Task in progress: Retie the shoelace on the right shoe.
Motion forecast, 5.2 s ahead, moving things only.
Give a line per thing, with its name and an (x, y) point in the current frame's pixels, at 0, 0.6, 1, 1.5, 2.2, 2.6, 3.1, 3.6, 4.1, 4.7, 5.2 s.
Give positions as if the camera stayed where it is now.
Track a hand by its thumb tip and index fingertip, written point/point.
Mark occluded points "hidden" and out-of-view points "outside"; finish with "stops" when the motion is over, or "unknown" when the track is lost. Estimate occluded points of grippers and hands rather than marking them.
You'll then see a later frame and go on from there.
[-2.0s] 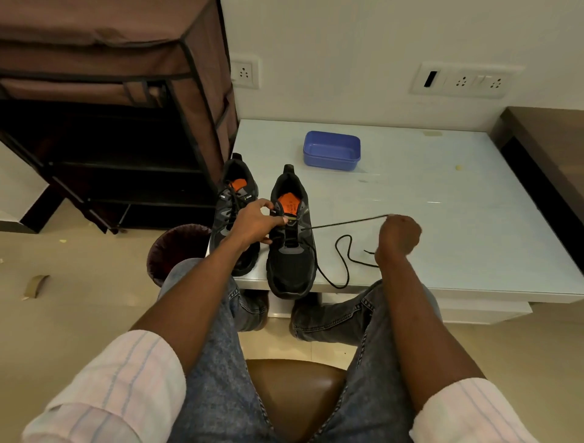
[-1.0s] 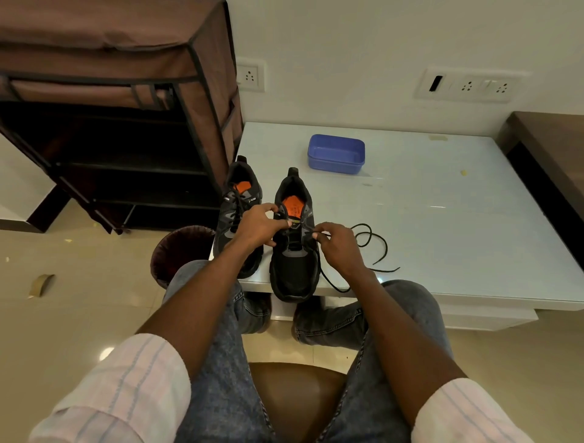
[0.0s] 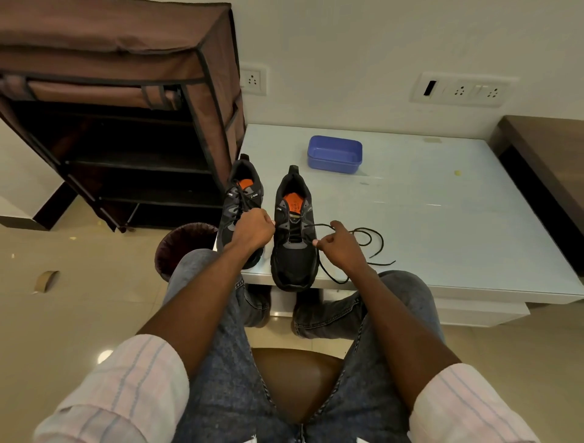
black shoelace: (317, 228) (317, 244) (310, 239) (317, 238) (317, 239) (319, 247) (299, 234) (348, 239) stops
left hand: (271, 224)/(270, 230) (297, 254)/(313, 243) (305, 233)/(311, 234) (264, 230)/(268, 229) (273, 230)/(273, 232) (285, 232)/(285, 233) (286, 230)/(281, 235) (292, 224)/(287, 233) (278, 227)/(280, 228) stops
right hand: (316, 242)/(331, 226) (314, 235)/(307, 225) (317, 227)/(315, 223) (338, 237)/(340, 234) (336, 231)/(339, 226) (316, 229)/(311, 233) (311, 234)/(310, 227) (298, 230)/(293, 227) (301, 223)/(296, 227) (293, 228)/(289, 227) (296, 230)/(291, 220)

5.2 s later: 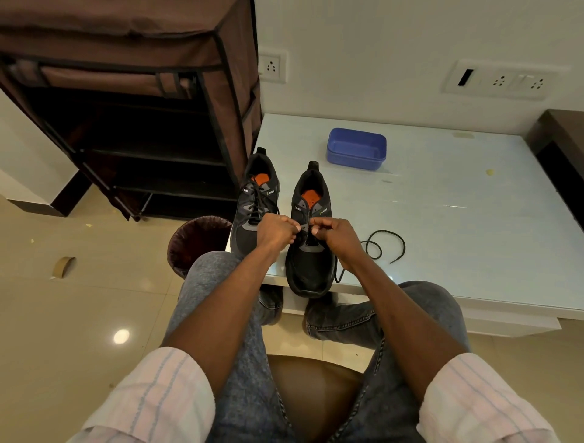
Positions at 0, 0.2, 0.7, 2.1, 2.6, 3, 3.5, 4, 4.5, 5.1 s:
black shoelace: (368, 243) (368, 243) (312, 232) (290, 218) (314, 232) (313, 232) (313, 233) (325, 233) (313, 236) (312, 237)
left hand: (294, 230)/(300, 230) (296, 229)/(298, 230) (271, 214)/(276, 212) (233, 193)/(237, 187) (295, 222)/(295, 224) (291, 222)/(287, 224) (294, 232)/(294, 237) (321, 242)/(330, 252) (299, 233)/(300, 232) (309, 234)/(307, 236)
right hand: (315, 231)/(309, 220) (312, 228)/(312, 217) (323, 223)/(313, 218) (340, 225)/(320, 218) (326, 226)/(318, 216) (326, 226)/(319, 216) (336, 245)/(340, 222) (350, 231)/(345, 231) (333, 236)/(336, 214) (317, 238)/(315, 223)

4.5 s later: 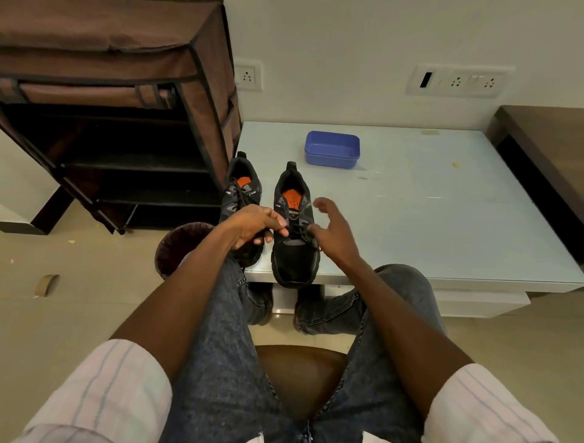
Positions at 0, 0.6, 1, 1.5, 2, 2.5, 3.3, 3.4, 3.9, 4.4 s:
black shoelace: (294, 228) (293, 230) (305, 220) (292, 225) (292, 222) (288, 223) (289, 223) (290, 223) (291, 222) (272, 212)
left hand: (280, 227)/(281, 226) (290, 227)/(288, 230) (281, 221)/(284, 222) (289, 218)/(283, 221) (284, 215)/(282, 219) (276, 217)/(280, 218) (278, 217)/(281, 217) (278, 218)/(281, 217) (282, 213)/(281, 218) (190, 195)/(189, 190)
right hand: (312, 228)/(314, 207) (297, 230)/(295, 217) (331, 221)/(322, 224) (298, 222)/(294, 213) (300, 215)/(294, 214) (301, 212)/(295, 214) (292, 215)/(288, 213) (292, 216)/(287, 214) (297, 211)/(292, 198) (311, 204)/(303, 198)

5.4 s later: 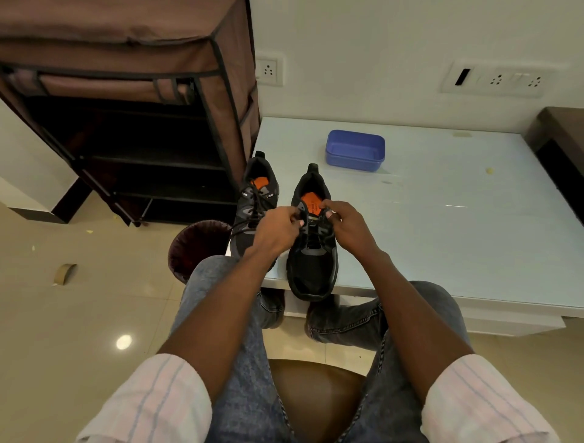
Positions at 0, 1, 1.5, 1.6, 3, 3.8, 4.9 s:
black shoelace: (313, 232) (297, 228) (312, 236) (316, 237) (327, 239) (319, 232) (320, 231)
left hand: (299, 219)/(300, 216) (291, 237)/(284, 234) (309, 298)/(312, 300) (304, 278)/(306, 281) (323, 227)/(324, 229) (323, 237)/(326, 229) (308, 221)/(311, 218)
right hand: (330, 212)/(322, 206) (325, 220)/(327, 203) (326, 242)/(324, 235) (340, 235)/(337, 226) (327, 225)/(329, 226) (329, 232)/(324, 227) (330, 228)/(334, 221)

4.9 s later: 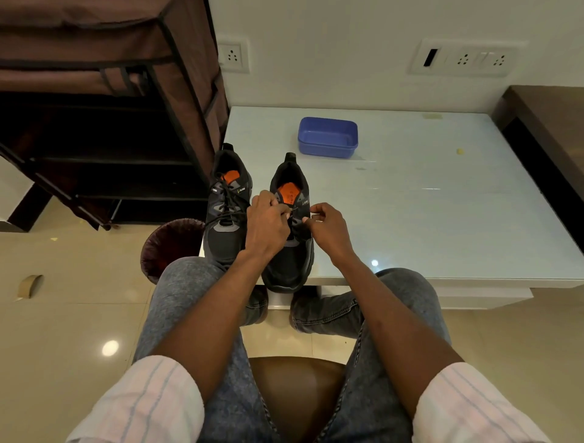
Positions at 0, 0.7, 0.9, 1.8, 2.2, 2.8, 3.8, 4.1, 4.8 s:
black shoelace: (295, 224) (298, 223) (298, 222) (290, 223) (316, 212) (320, 207) (315, 211) (288, 222) (303, 238)
left hand: (282, 214)/(284, 211) (291, 212)/(293, 216) (291, 213)/(292, 214) (286, 204)/(286, 200) (282, 203)/(283, 197) (282, 205)/(281, 195) (282, 205)/(274, 185) (276, 219)/(267, 225) (294, 224)/(298, 206)
right hand: (305, 220)/(308, 212) (305, 227)/(301, 212) (305, 227)/(300, 214) (312, 212)/(308, 215) (374, 203)/(377, 201) (387, 197)/(385, 191) (331, 201)/(335, 194) (298, 216)/(300, 228) (310, 203)/(312, 204)

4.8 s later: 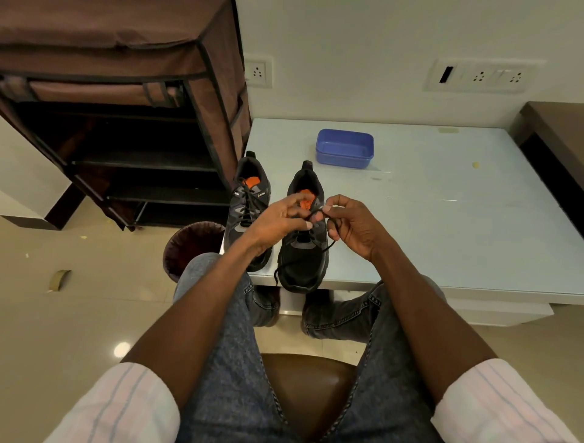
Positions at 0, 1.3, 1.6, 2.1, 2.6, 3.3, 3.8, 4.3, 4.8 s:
black shoelace: (319, 239) (306, 226) (304, 220) (311, 226) (303, 229) (307, 224) stops
left hand: (311, 226)/(316, 210) (300, 203)/(301, 210) (268, 202)/(268, 210) (309, 219)/(313, 216) (296, 207)/(300, 211) (304, 212)/(306, 209) (306, 210)/(308, 212) (308, 210)/(309, 213) (294, 207)/(304, 196)
right hand: (327, 207)/(329, 208) (327, 215)/(327, 218) (327, 220)/(324, 222) (315, 215)/(314, 220) (307, 220)/(318, 219) (312, 220)/(317, 229) (311, 221)/(316, 227) (309, 222)/(315, 231) (326, 213)/(326, 223)

